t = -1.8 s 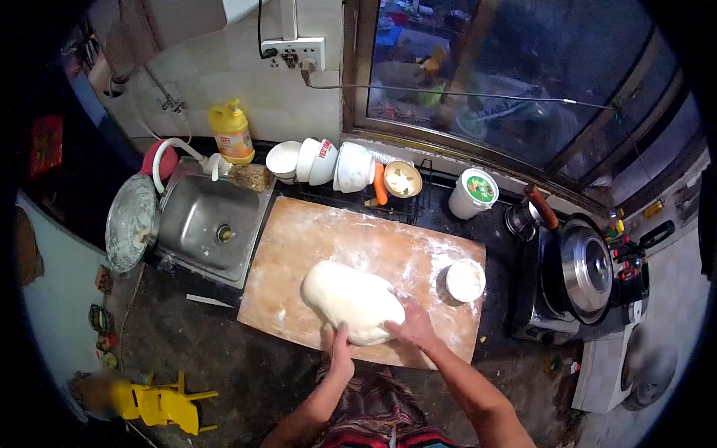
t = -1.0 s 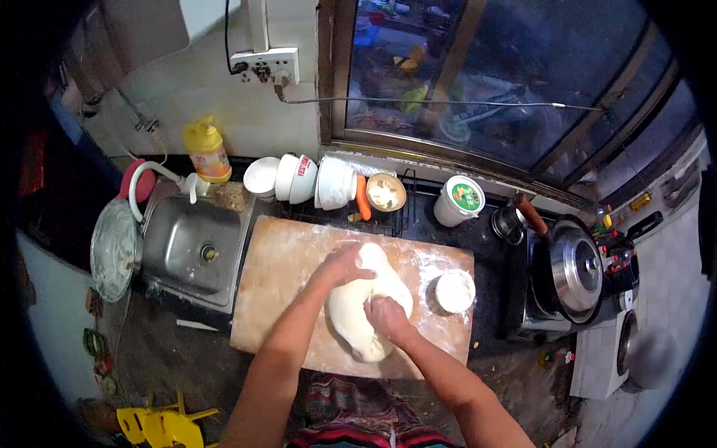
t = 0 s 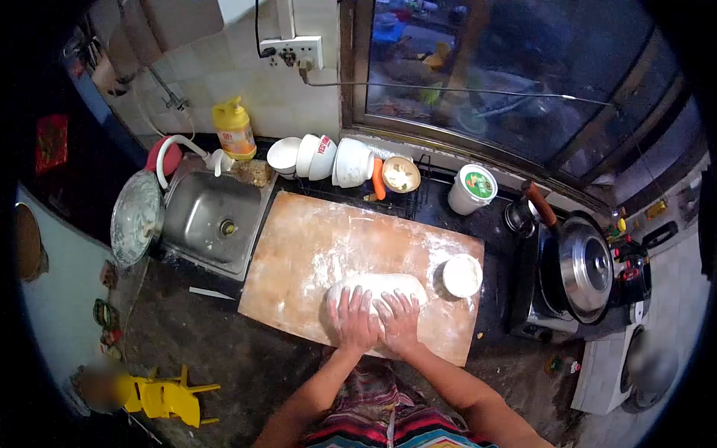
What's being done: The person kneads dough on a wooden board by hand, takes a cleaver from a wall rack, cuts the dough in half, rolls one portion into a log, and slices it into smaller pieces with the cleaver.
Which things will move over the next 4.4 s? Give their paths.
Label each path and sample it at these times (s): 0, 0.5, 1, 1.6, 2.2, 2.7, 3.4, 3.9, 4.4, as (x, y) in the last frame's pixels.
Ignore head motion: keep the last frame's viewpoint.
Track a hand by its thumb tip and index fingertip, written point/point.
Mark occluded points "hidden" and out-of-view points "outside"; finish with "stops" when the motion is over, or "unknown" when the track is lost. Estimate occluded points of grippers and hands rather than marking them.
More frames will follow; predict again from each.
large white lump of dough: (375, 298) (368, 251) (372, 299) (370, 281) (364, 275) (354, 293) (361, 260) (359, 297) (357, 246)
left hand: (374, 314)/(367, 291) (361, 216)/(355, 218) (379, 279)/(368, 270) (371, 273)/(365, 251) (378, 245)/(372, 238) (374, 316)/(375, 292) (379, 244)/(371, 234) (338, 304)/(337, 283) (337, 211)/(333, 215)
right hand: (375, 321)/(376, 301) (371, 220)/(377, 213) (386, 326)/(384, 311) (383, 273)/(385, 253) (377, 287)/(386, 265) (385, 327)/(390, 290) (395, 253)/(396, 236) (369, 316)/(369, 291) (374, 219)/(378, 216)

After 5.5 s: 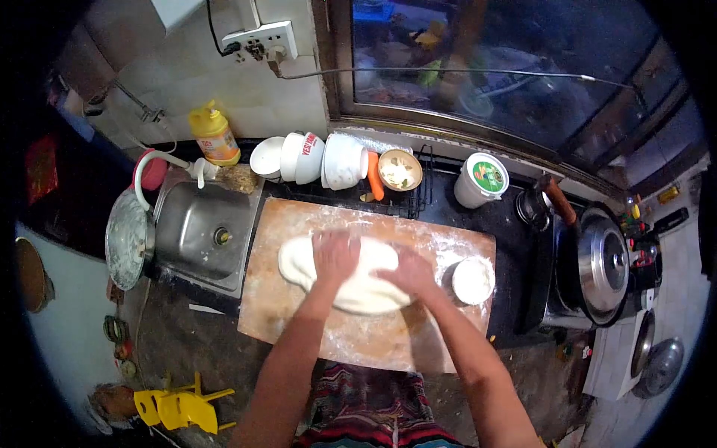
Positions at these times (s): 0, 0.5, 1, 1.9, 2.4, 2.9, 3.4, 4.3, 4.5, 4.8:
large white lump of dough: (350, 273) (360, 250) (356, 240) (348, 279) (357, 285) (350, 282) (363, 314) (356, 283) (365, 309) (364, 304)
left hand: (355, 241)/(346, 233) (386, 263)/(377, 235) (385, 235)/(376, 217) (351, 283)/(334, 268) (336, 250)/(325, 232) (344, 247)/(337, 228) (358, 330)/(352, 312) (345, 233)/(335, 232) (370, 303)/(359, 283) (374, 324)/(363, 301)
right hand: (375, 276)/(389, 247) (466, 287)/(468, 273) (404, 284)/(404, 276) (380, 317)/(383, 305) (356, 287)/(364, 294) (342, 285)/(349, 290) (364, 321)/(366, 300) (355, 273)/(362, 254) (383, 343)/(382, 323) (381, 317)/(380, 292)

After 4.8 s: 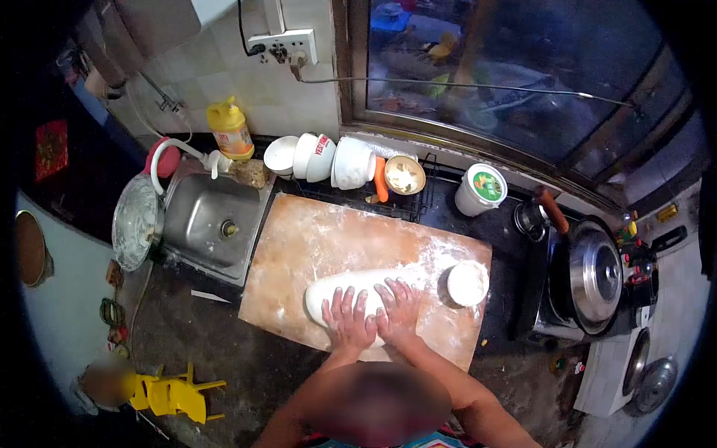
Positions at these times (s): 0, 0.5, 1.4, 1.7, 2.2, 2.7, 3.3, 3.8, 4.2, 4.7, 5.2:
large white lump of dough: (363, 297) (363, 251) (346, 286) (344, 280) (367, 290) (377, 264) (371, 296) (370, 311) (368, 263) (368, 298) (368, 300)
left hand: (371, 316)/(362, 293) (362, 214)/(355, 213) (349, 297)/(349, 292) (334, 312)/(327, 304) (393, 314)/(376, 292) (373, 240)/(364, 233) (365, 237)/(361, 243) (370, 319)/(366, 301) (366, 229)/(358, 227) (368, 266)/(359, 264) (366, 307)/(360, 284)
right hand: (378, 310)/(379, 286) (380, 218)/(383, 216) (370, 314)/(385, 266) (366, 297)/(385, 255) (404, 312)/(406, 307) (377, 243)/(389, 224) (383, 302)/(386, 286) (375, 322)/(375, 302) (377, 234)/(382, 223) (384, 332)/(385, 318) (372, 312)/(374, 288)

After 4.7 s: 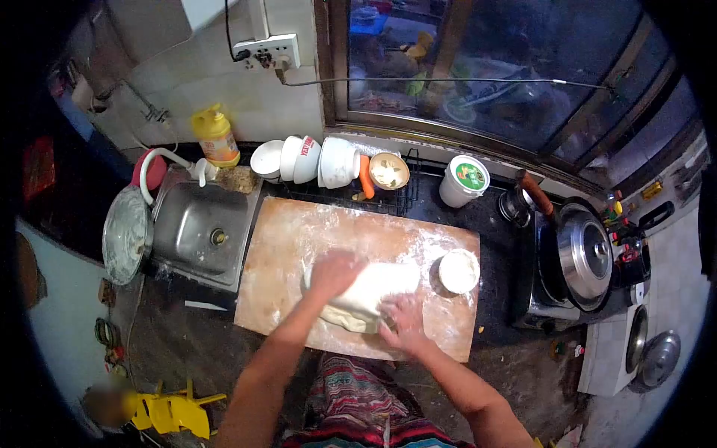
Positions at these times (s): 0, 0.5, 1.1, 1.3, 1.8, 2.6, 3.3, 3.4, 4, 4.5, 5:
large white lump of dough: (362, 291) (363, 293) (355, 252) (356, 274) (360, 300) (350, 260) (338, 282) (335, 275) (333, 278) (361, 282) (355, 270)
left hand: (360, 260)/(351, 259) (361, 301)/(354, 279) (353, 215)/(347, 219) (364, 234)/(354, 233) (373, 313)/(367, 291) (365, 222)/(357, 229) (356, 274)/(350, 257) (357, 253)/(351, 243) (338, 285)/(319, 274) (360, 268)/(348, 252) (356, 229)/(348, 215)
right hand: (381, 324)/(381, 310) (367, 305)/(367, 281) (365, 220)/(369, 214) (363, 279)/(371, 265) (390, 331)/(389, 290) (380, 272)/(394, 245) (371, 318)/(383, 276) (369, 306)/(387, 266) (366, 299)/(361, 296) (362, 303)/(371, 303) (338, 260)/(343, 263)

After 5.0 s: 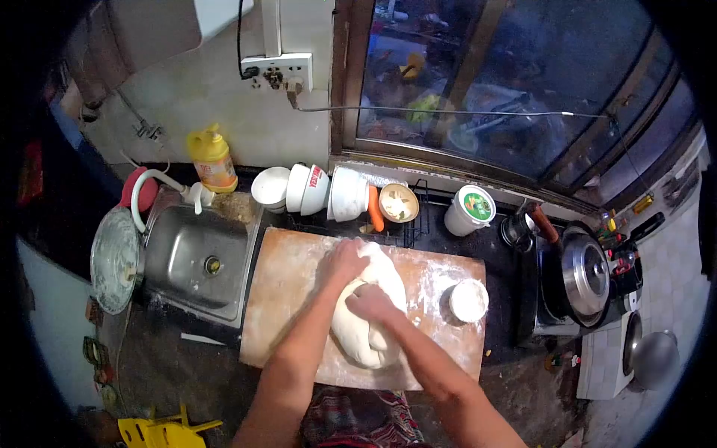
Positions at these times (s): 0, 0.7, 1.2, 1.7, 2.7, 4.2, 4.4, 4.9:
large white lump of dough: (369, 305) (379, 338) (365, 292) (380, 329) (369, 286) (354, 298) (351, 303) (386, 311)
left hand: (369, 263)/(359, 248) (383, 350)/(373, 333) (359, 249)/(352, 250) (380, 304)/(363, 303) (355, 235)/(350, 243) (360, 331)/(349, 330) (356, 321)/(340, 309) (380, 312)/(367, 289)
right hand: (351, 295)/(355, 297) (384, 349)/(383, 331) (370, 249)/(374, 247) (399, 363)/(400, 346) (372, 263)/(383, 241) (378, 304)/(397, 280) (384, 314)/(375, 312) (390, 326)/(397, 331)

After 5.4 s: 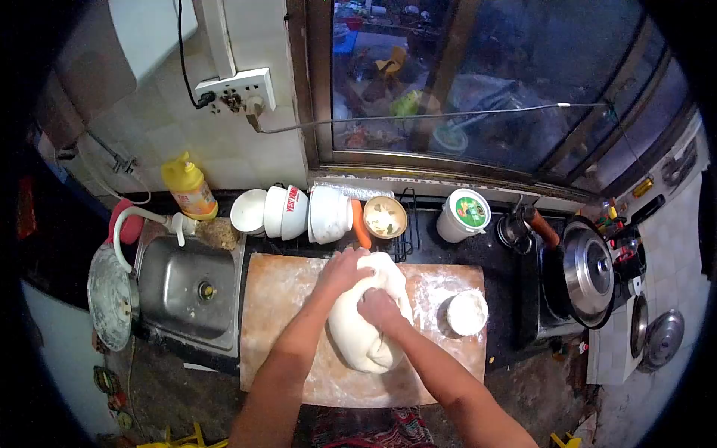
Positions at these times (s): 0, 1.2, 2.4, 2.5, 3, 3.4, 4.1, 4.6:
large white lump of dough: (369, 311) (365, 327) (367, 335) (362, 323) (352, 312) (366, 361) (339, 313) (342, 335)
left hand: (371, 274)/(364, 251) (354, 303)/(343, 291) (367, 333)/(353, 313) (359, 311)/(347, 293) (351, 266)/(340, 272) (371, 359)/(357, 339) (338, 285)/(336, 276) (347, 349)/(331, 334)
right hand: (361, 299)/(367, 302) (362, 298)/(365, 284) (388, 349)/(383, 313) (382, 331)/(380, 296) (373, 310)/(382, 282) (400, 389)/(396, 363) (370, 330)/(388, 290) (376, 349)/(362, 354)

